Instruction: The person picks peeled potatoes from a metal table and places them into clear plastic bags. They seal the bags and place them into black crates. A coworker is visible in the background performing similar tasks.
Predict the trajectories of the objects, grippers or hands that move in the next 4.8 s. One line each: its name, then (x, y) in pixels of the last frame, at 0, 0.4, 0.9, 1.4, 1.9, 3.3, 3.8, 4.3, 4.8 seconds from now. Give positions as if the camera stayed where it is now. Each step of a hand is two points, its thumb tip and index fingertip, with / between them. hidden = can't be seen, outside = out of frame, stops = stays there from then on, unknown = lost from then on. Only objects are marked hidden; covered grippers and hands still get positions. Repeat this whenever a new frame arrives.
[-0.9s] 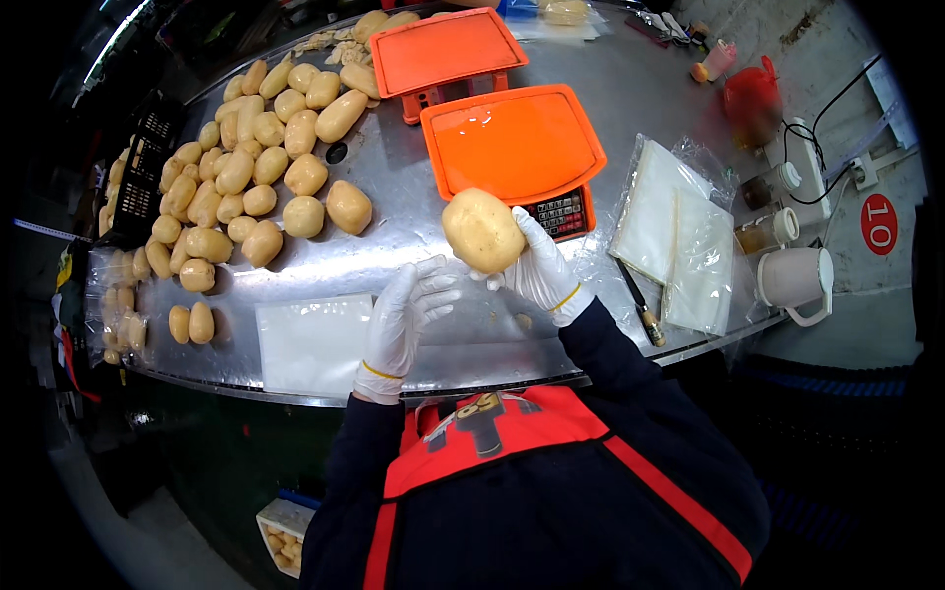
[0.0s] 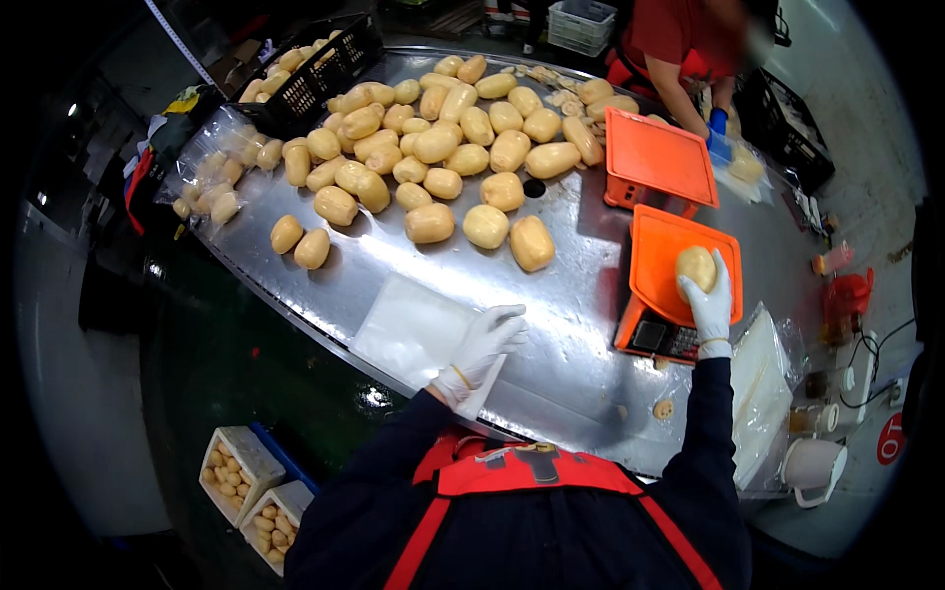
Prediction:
peeled oval potato: (695, 268) (663, 284) (555, 310) (594, 367) (598, 367) (552, 364) stops
plump peeled potato: (372, 192) (372, 192) (373, 192) (477, 258) (555, 358) (493, 386) (511, 365) (520, 351) (522, 326)
clear plastic bag: (425, 339) (425, 339) (425, 339) (425, 339) (425, 339) (435, 344) (441, 346) (460, 313) (510, 322)
left hand: (520, 317)/(525, 308) (382, 227)/(364, 218) (359, 191)/(369, 191) (459, 261)/(500, 259) (554, 356)/(533, 316) (463, 367)/(457, 369) (496, 392)/(492, 387) (519, 393)/(521, 384) (506, 334)/(506, 324)
right hand: (684, 281)/(714, 253) (664, 298)/(683, 261) (556, 344)/(582, 295) (586, 395)/(618, 347) (586, 389)/(621, 341) (491, 397)/(498, 363) (518, 365)/(525, 329) (535, 360)/(527, 332) (546, 333)/(540, 344)

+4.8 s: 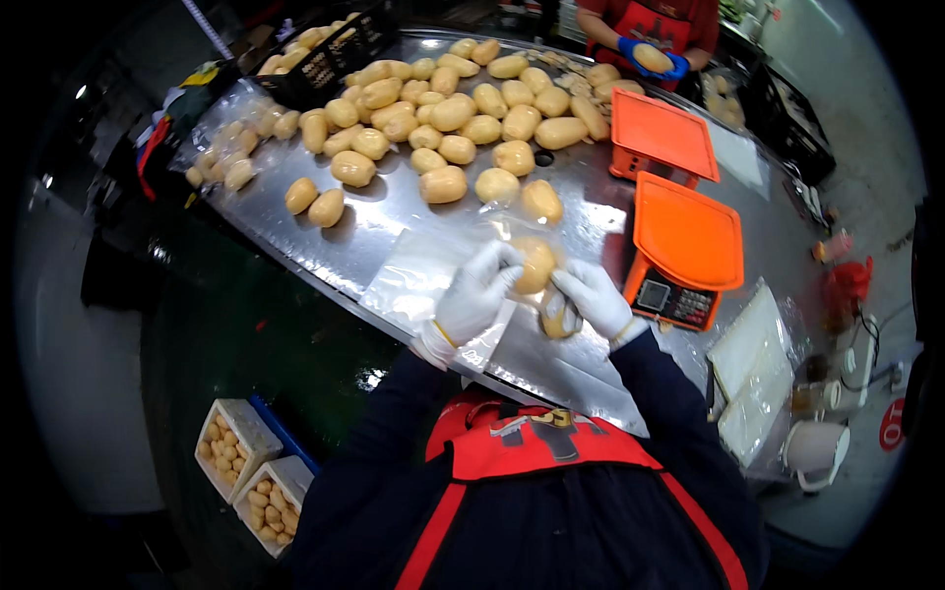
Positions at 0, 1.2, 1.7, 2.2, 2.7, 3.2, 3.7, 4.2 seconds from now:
plump peeled potato: (532, 264) (572, 247) (552, 259) (565, 266) (562, 277) (562, 284) (542, 294) (535, 247)
clear plastic bag: (520, 265) (573, 221) (589, 270) (587, 286) (597, 307) (585, 310) (573, 317) (558, 280)
left hand: (516, 272)/(517, 264) (547, 187)/(544, 190) (594, 276)/(592, 274) (612, 337)/(611, 327) (541, 248)/(557, 243) (538, 275)/(540, 248) (533, 295)/(532, 269) (536, 256)/(539, 243)
right hand: (554, 278)/(548, 291) (630, 193)/(623, 214) (628, 302)/(611, 290) (560, 283)/(577, 247) (560, 294)/(570, 261) (582, 300)/(576, 273) (556, 298)/(560, 267) (541, 271)/(546, 257)

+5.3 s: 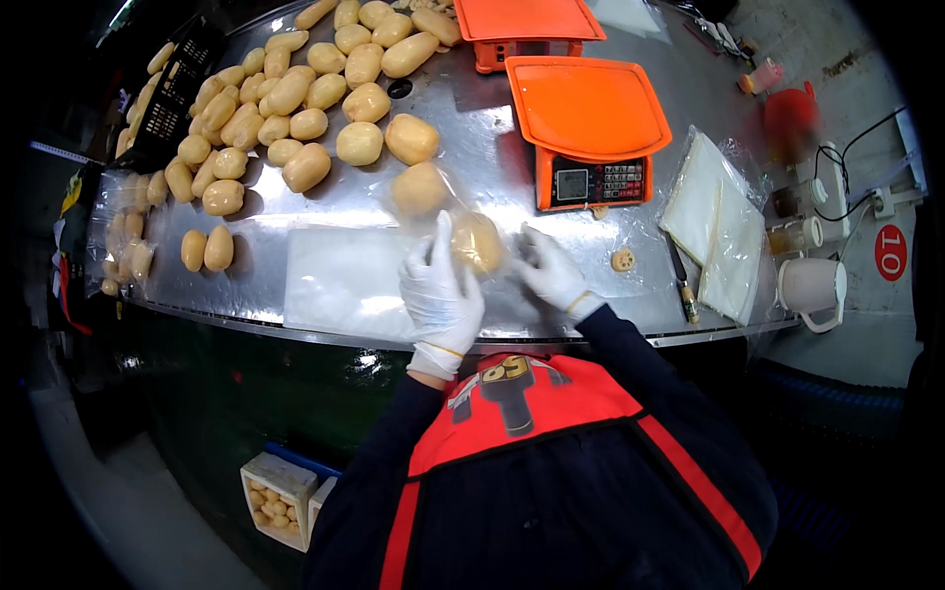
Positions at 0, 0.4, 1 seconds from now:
peeled oval potato: (475, 242) (486, 237) (468, 276)
clear plastic bag: (447, 229) (417, 236) (429, 240)
left hand: (462, 269)/(437, 216) (407, 256)/(406, 232) (431, 255)/(426, 225)
right hand: (513, 261)/(525, 226) (487, 238)/(481, 216) (467, 307)/(473, 237)

